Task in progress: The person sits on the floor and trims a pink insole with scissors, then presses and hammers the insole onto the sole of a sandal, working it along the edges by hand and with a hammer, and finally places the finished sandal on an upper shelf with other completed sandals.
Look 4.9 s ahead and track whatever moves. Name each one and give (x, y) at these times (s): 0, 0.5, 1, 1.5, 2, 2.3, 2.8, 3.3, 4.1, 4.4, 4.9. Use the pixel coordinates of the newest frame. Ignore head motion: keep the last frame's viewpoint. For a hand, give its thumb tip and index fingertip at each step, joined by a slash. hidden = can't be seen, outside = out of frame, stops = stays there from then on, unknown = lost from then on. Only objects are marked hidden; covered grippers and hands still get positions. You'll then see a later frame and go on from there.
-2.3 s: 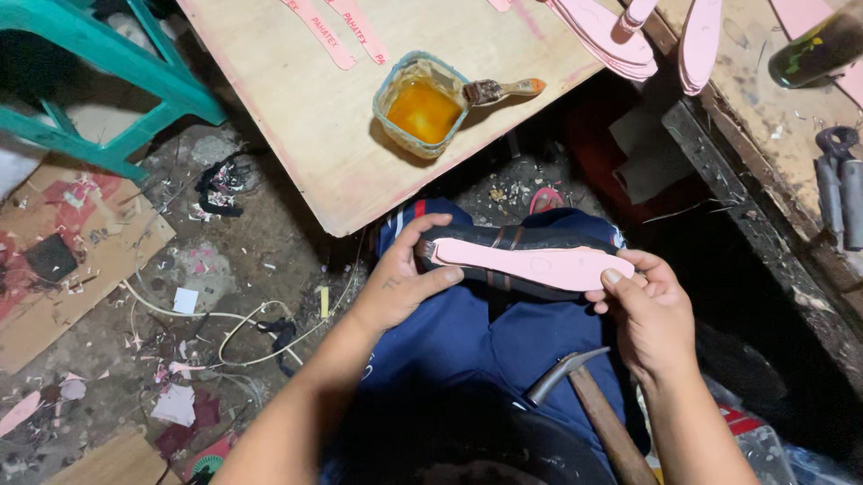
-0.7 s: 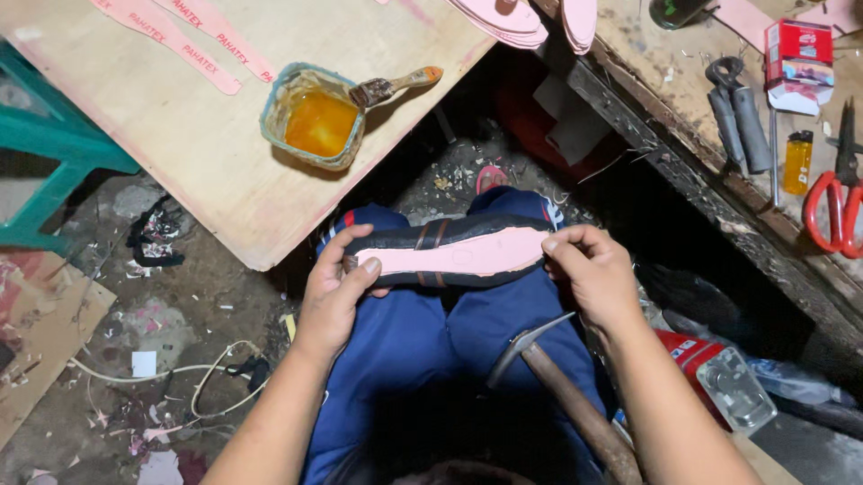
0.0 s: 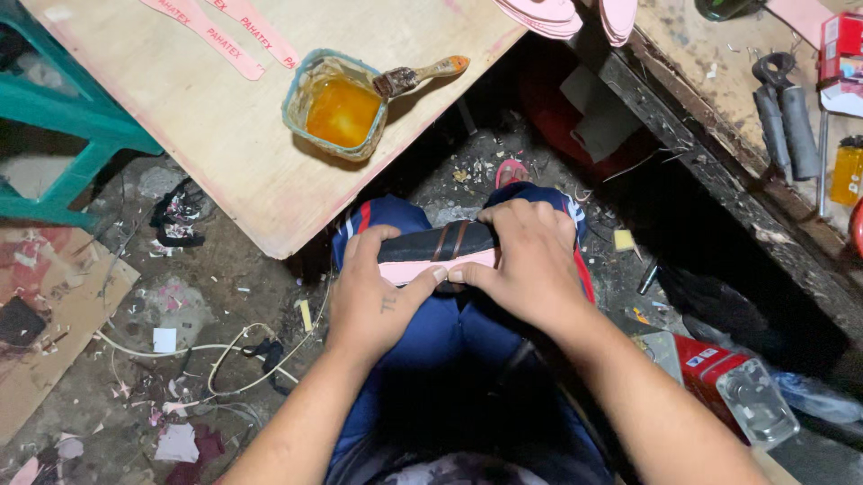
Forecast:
black sandal on a last: (461, 249) (471, 250) (461, 247) (463, 242) (465, 244) (472, 243) (482, 245) (466, 244) stops
pink insole: (456, 263) (472, 255) (464, 245) (456, 245) (462, 244) (468, 244) (491, 248) (466, 242) (473, 237) stops
wooden-handled hammer: (560, 397) (560, 397) (658, 320) (506, 288) (533, 295) (501, 296) (455, 301) (538, 296) (566, 279) (648, 281) (609, 315)
left hand: (439, 274)/(394, 235) (426, 264)/(388, 228) (411, 245)/(392, 222) (413, 241)/(393, 220) (419, 237)/(402, 218) (419, 235)/(404, 216) (425, 273)/(410, 219) (417, 267)/(399, 213) (429, 273)/(427, 226) stops
right hand: (458, 277)/(485, 219) (554, 268)/(583, 219) (619, 342)/(635, 329) (506, 309)/(532, 272) (523, 318)/(543, 273) (495, 320)/(516, 274) (459, 312)/(471, 266) (523, 313)/(538, 273) (550, 306)/(574, 254) (612, 293)/(648, 244) (582, 331)/(607, 283)

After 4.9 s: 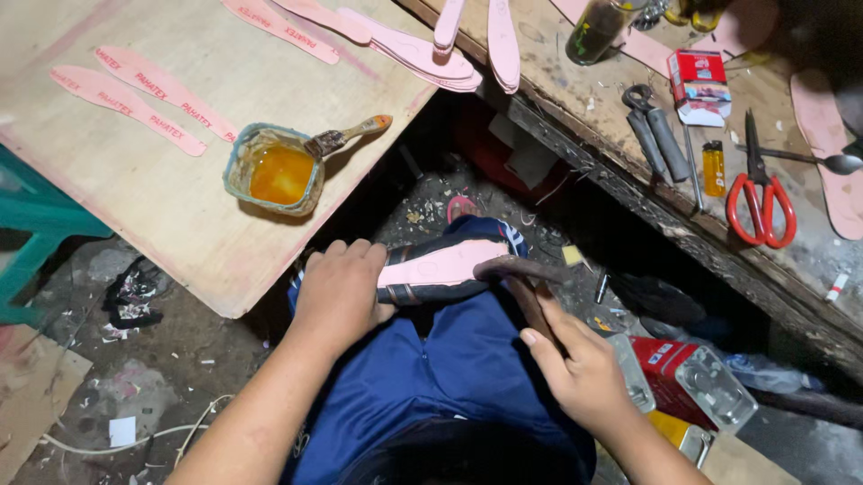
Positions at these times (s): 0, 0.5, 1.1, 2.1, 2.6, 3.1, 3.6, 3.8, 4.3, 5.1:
black sandal on a last: (418, 272) (419, 273) (475, 254) hidden hidden hidden hidden hidden hidden hidden
black sandal on a last: hidden hidden hidden hidden hidden hidden (403, 209) (417, 269) (407, 289) (410, 289)
wooden-handled hammer: (535, 317) (500, 330) hidden hidden hidden hidden (489, 380) (527, 422) (444, 428) (444, 428)
left hand: (384, 309)/(377, 271) (388, 314)/(383, 266) (478, 348)/(501, 292) (435, 288)/(415, 271) (434, 275)/(430, 270) (426, 268)/(412, 246) (427, 289)/(383, 220) (380, 308)/(388, 236) (333, 278)/(326, 259) (182, 189)/(150, 187)
right hand: (531, 340)/(545, 292) (503, 353)/(510, 304) (507, 377)/(522, 310) outside outside unknown

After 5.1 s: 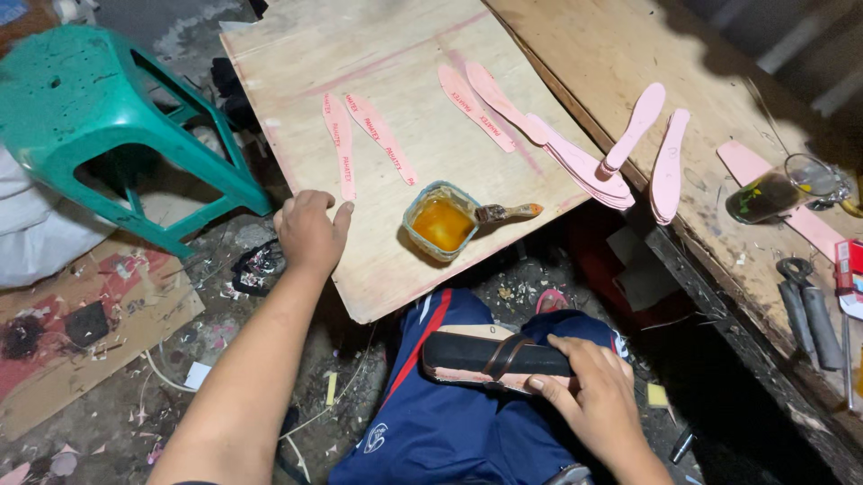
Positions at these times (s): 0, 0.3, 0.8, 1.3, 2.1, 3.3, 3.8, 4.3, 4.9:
black sandal on a last: (502, 360) (499, 357) (503, 357) (525, 350) (527, 345) (521, 347) (522, 347) (520, 347) (515, 347)
pink insole: (341, 145) (335, 140) (253, 143) (545, 382) (538, 339) (533, 346) (533, 345) (535, 344) (526, 348)
left hand: (354, 205)/(334, 196) (346, 179)/(288, 157) (305, 209)/(292, 206) (454, 357)/(450, 340) (466, 344)/(466, 294) (459, 334)/(462, 302) (458, 329)/(460, 302) (462, 339)/(460, 305) (458, 340)/(455, 307)
right hand: (535, 381)/(555, 340) (535, 381)/(553, 339) (556, 379)/(567, 338) (626, 425)/(620, 395) (620, 360)/(612, 347) (608, 366)/(602, 353) (619, 369)/(621, 355) (629, 369)/(631, 359) (612, 375)/(612, 373)

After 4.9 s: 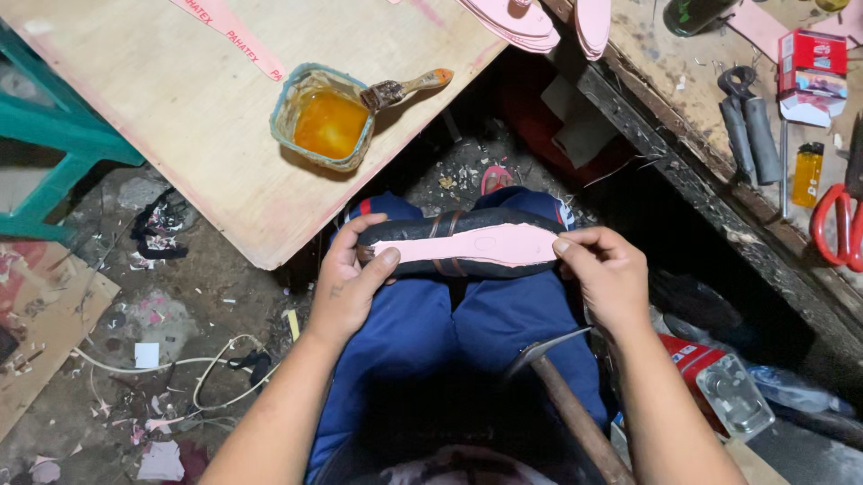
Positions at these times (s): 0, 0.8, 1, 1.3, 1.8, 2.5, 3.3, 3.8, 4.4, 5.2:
black sandal on a last: (458, 245) (455, 248) (450, 245) (461, 241) (459, 234) (454, 233) (461, 234) (460, 238) (459, 236) (471, 232)
pink insole: (468, 245) (448, 263) (442, 263) (461, 241) (463, 228) (459, 228) (461, 230) (461, 233) (459, 227) (478, 230)
wooden-handled hammer: (573, 415) (573, 415) (573, 415) (573, 415) (627, 330) (501, 280) (486, 262) (520, 270) (506, 271) (442, 278)
left hand: (395, 255)/(385, 220) (432, 275)/(387, 236) (433, 266)/(386, 232) (426, 248)/(387, 216) (402, 227)/(390, 217) (403, 232)/(388, 216) (406, 231)/(393, 215) (408, 229)/(394, 215) (405, 225)/(394, 208) (419, 265)/(400, 211)
right hand: (561, 246)/(561, 243) (456, 272)/(480, 210) (445, 269)/(469, 221) (492, 297)/(524, 236) (609, 337)/(609, 310) (484, 291)/(503, 257) (475, 280)/(490, 242) (512, 305)/(531, 271) (499, 294)/(517, 266) (431, 298)/(446, 258)

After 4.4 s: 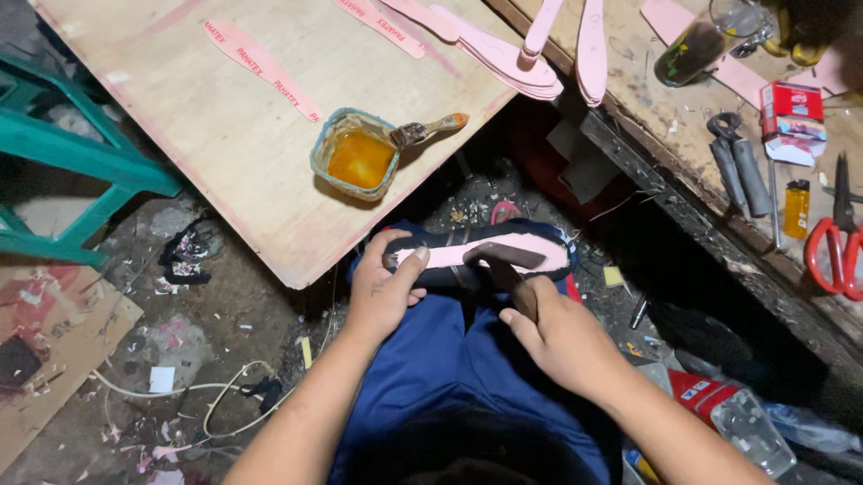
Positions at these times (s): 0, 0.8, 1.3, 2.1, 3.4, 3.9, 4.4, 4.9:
black sandal on a last: (472, 261) (484, 257) (480, 258) (544, 338) hidden hidden hidden hidden
black sandal on a last: hidden hidden hidden hidden hidden hidden outside (468, 272)
pink insole: (472, 253) (490, 256) (482, 255) hidden hidden hidden hidden hidden
wooden-handled hammer: (518, 290) (460, 290) (502, 284) (583, 393) stops
left hand: (423, 250)/(412, 235) (434, 288)/(418, 237) (437, 283)/(419, 233) (476, 345)/(498, 329) unknown
right hand: (511, 316)/(528, 290) (448, 315)/(461, 279) (496, 309)/(513, 294) (629, 318)/(638, 277) unknown

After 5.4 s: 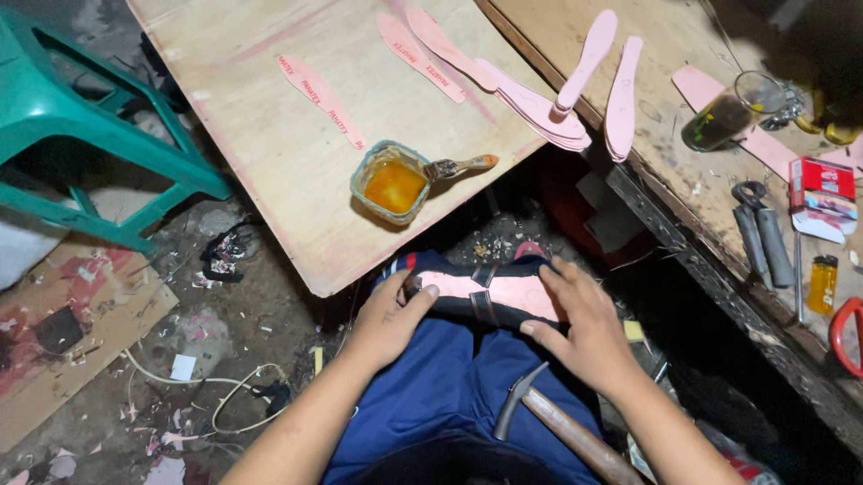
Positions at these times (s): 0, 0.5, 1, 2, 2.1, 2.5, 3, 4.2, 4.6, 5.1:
black sandal on a last: (488, 294) (486, 301) (487, 301) (501, 306) (498, 306) (501, 288) (493, 302) stops
pink insole: (322, 97) (322, 97) (312, 97) (550, 287) (539, 298) (544, 315) (513, 297) (502, 299) (493, 301) (492, 297)
left hand: (433, 291)/(422, 274) (335, 210)/(337, 198) (354, 155)/(357, 140) (459, 272)/(461, 270) (459, 286)/(461, 282) (448, 303)/(442, 267) (440, 315)/(436, 266) (428, 299)/(432, 271) stops
right hand: (534, 323)/(554, 269) (522, 337)/(539, 273) (521, 335)/(540, 272) (622, 290)/(582, 273) (630, 288)/(593, 283) (604, 310)/(596, 300) (579, 311)/(577, 291) (571, 309)/(576, 287) (584, 312)/(587, 316) (575, 308)/(594, 308)

